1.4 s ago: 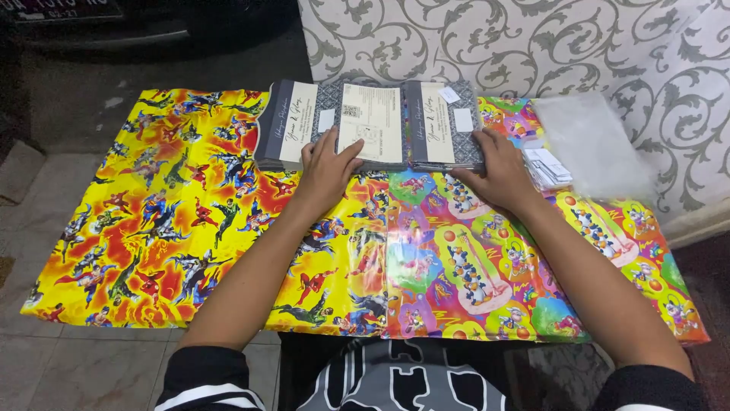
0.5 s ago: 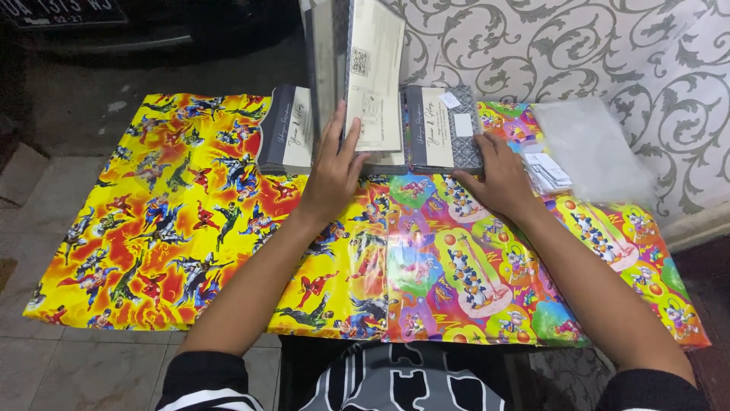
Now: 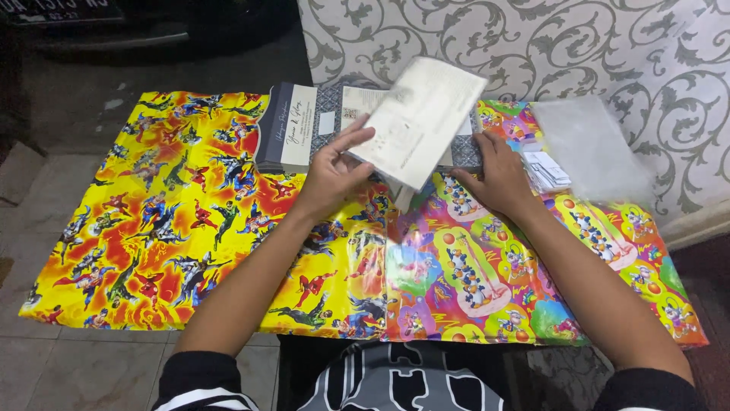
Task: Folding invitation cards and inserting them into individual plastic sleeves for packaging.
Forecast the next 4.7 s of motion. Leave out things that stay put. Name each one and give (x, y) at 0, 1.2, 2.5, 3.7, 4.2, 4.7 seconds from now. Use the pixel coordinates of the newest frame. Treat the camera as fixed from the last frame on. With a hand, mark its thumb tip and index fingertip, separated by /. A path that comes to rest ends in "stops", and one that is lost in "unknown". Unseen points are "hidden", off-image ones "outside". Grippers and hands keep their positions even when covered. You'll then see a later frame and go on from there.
navy and cream invitation card: (420, 123) (428, 240) (429, 239) stops
left hand: (374, 170)/(375, 134) (401, 215)/(404, 206) (409, 220)/(406, 202) (409, 220)/(405, 204) (410, 219)/(412, 204) (410, 218)/(414, 203)
right hand: (453, 171)/(473, 134) (421, 219)/(416, 202) (425, 214)/(418, 204) (481, 212)/(478, 206) (426, 216)/(422, 203) (426, 216)/(421, 206)

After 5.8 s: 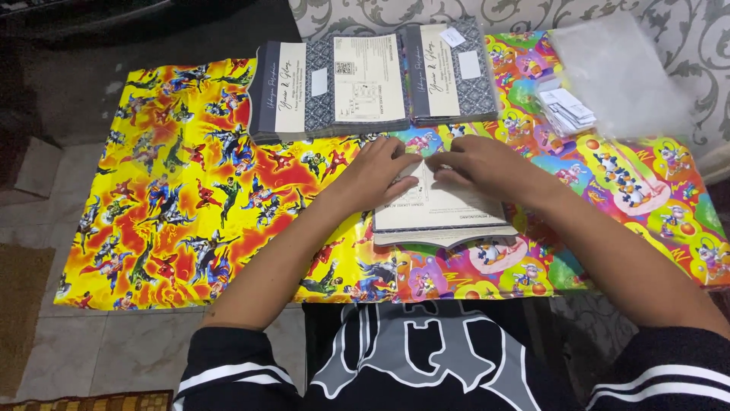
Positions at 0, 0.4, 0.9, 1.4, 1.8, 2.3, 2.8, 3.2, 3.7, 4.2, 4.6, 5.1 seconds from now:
left hand: (416, 177)/(420, 160) (416, 177)/(419, 161) (416, 177)/(420, 160) (416, 178)/(418, 163) (415, 180)/(419, 164) (416, 178)/(420, 164) (410, 171)/(403, 168) (395, 159)/(380, 163) (409, 165)/(397, 169) (387, 161)/(366, 171) (433, 239)/(443, 199) (421, 228)/(426, 183)
right hand: (437, 172)/(430, 162) (461, 162)/(453, 161) (463, 155)/(455, 146) (464, 171)/(456, 163) (494, 172)/(495, 161) (465, 164)/(456, 144) (432, 185)/(430, 163) (432, 184)/(433, 163) (432, 184)/(430, 162) (431, 183)/(432, 162) (437, 182)/(435, 163) (432, 208)/(422, 169)

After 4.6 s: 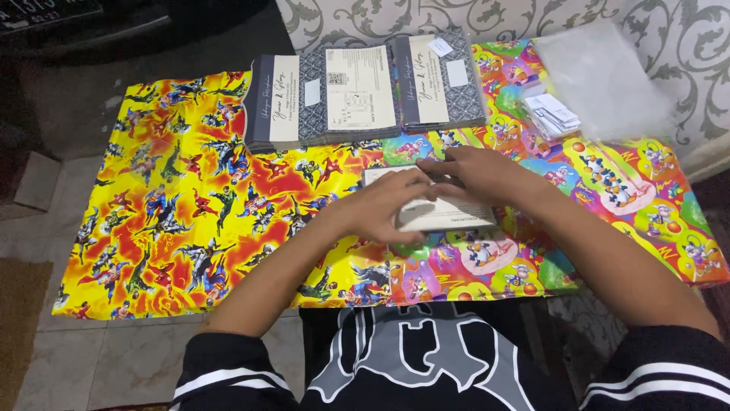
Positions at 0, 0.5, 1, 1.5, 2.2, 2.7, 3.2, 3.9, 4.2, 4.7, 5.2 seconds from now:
left hand: (425, 241)/(434, 202) (414, 231)/(418, 187) (412, 232)/(416, 186) (412, 232)/(418, 185) (412, 234)/(418, 178) (411, 234)/(418, 178) (413, 233)/(419, 179) (411, 233)/(418, 178) (411, 233)/(418, 179) (410, 233)/(419, 179) (401, 238)/(418, 179)
right hand: (428, 185)/(426, 167) (423, 210)/(413, 173) (446, 232)/(424, 167) (484, 231)/(445, 164) (428, 242)/(409, 160) (485, 234)/(449, 155) (415, 236)/(404, 157) (474, 231)/(444, 154) (431, 237)/(421, 155) (432, 233)/(420, 161) (460, 231)/(436, 159)

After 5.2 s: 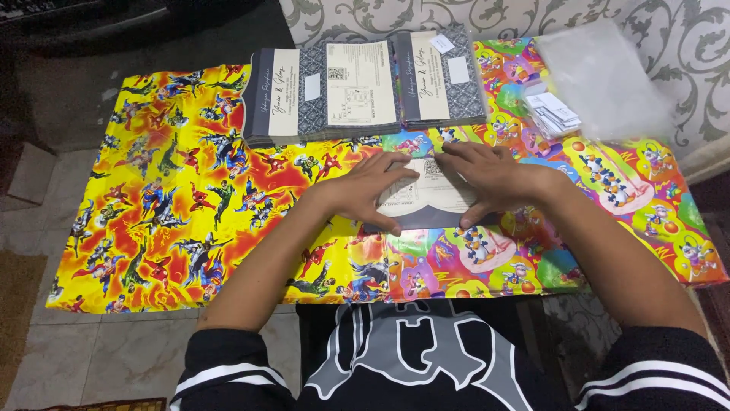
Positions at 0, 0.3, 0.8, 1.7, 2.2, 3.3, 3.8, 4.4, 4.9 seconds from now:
navy and cream invitation card: (425, 195) (427, 194) (431, 195) (424, 162) (426, 193) (425, 209) stops
left hand: (401, 235)/(418, 176) (388, 237)/(413, 175) (369, 237)/(397, 169) (411, 180)/(409, 176) (398, 164)/(399, 154) (401, 177)/(404, 169) (402, 178)/(404, 173) (407, 182)/(405, 178) (409, 188)/(405, 177)
right hand: (459, 229)/(437, 156) (461, 229)/(437, 158) (467, 231)/(442, 160) (459, 205)/(434, 164) (453, 165)/(438, 146) (424, 189)/(414, 173) (438, 186)/(432, 175) (432, 189)/(417, 167) (464, 181)/(462, 175)

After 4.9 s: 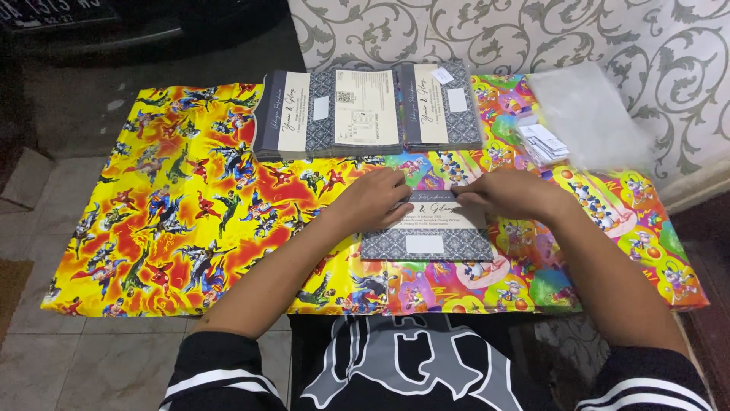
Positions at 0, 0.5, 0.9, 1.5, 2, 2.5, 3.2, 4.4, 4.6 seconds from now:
left hand: (410, 205)/(406, 196) (411, 204)/(411, 193) (411, 205)/(409, 191) (410, 203)/(408, 194) (421, 236)/(411, 198) (412, 259)/(405, 196) (412, 265)/(416, 191) (410, 233)/(414, 192) (412, 224)/(412, 193)
right hand: (462, 200)/(460, 195) (438, 211)/(429, 199) (462, 192)/(462, 186) (463, 200)/(462, 197) (419, 260)/(409, 195) (419, 262)/(409, 195) (418, 259)/(412, 195) (571, 120)/(594, 110) (586, 115)/(589, 113)

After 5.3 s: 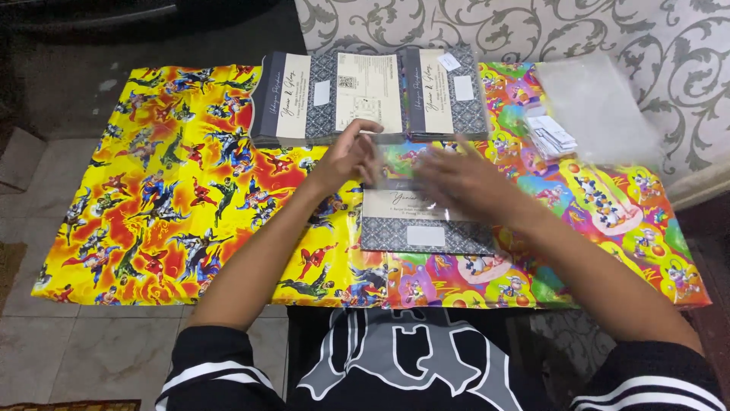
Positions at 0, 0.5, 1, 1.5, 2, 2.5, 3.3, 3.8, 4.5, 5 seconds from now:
clear plastic sleeve: (420, 174) (406, 167) (421, 173) (407, 153) (417, 176) (423, 178) (419, 194) stops
left hand: (368, 141)/(381, 132) (367, 161)/(363, 138) (377, 172)/(370, 145) (302, 129)/(398, 135) (397, 175)/(398, 142) (392, 206)/(409, 164) (420, 229)/(418, 171) (418, 227)/(416, 169) (421, 230)/(419, 170) (411, 229)/(413, 170)
right hand: (429, 191)/(414, 174) (413, 220)/(400, 180) (447, 173)/(455, 115) (444, 227)/(413, 155) (437, 188)/(422, 149) (451, 169)/(438, 149) (439, 202)/(432, 190) (446, 204)/(437, 181) (449, 204)/(442, 179) (457, 179)/(461, 170)

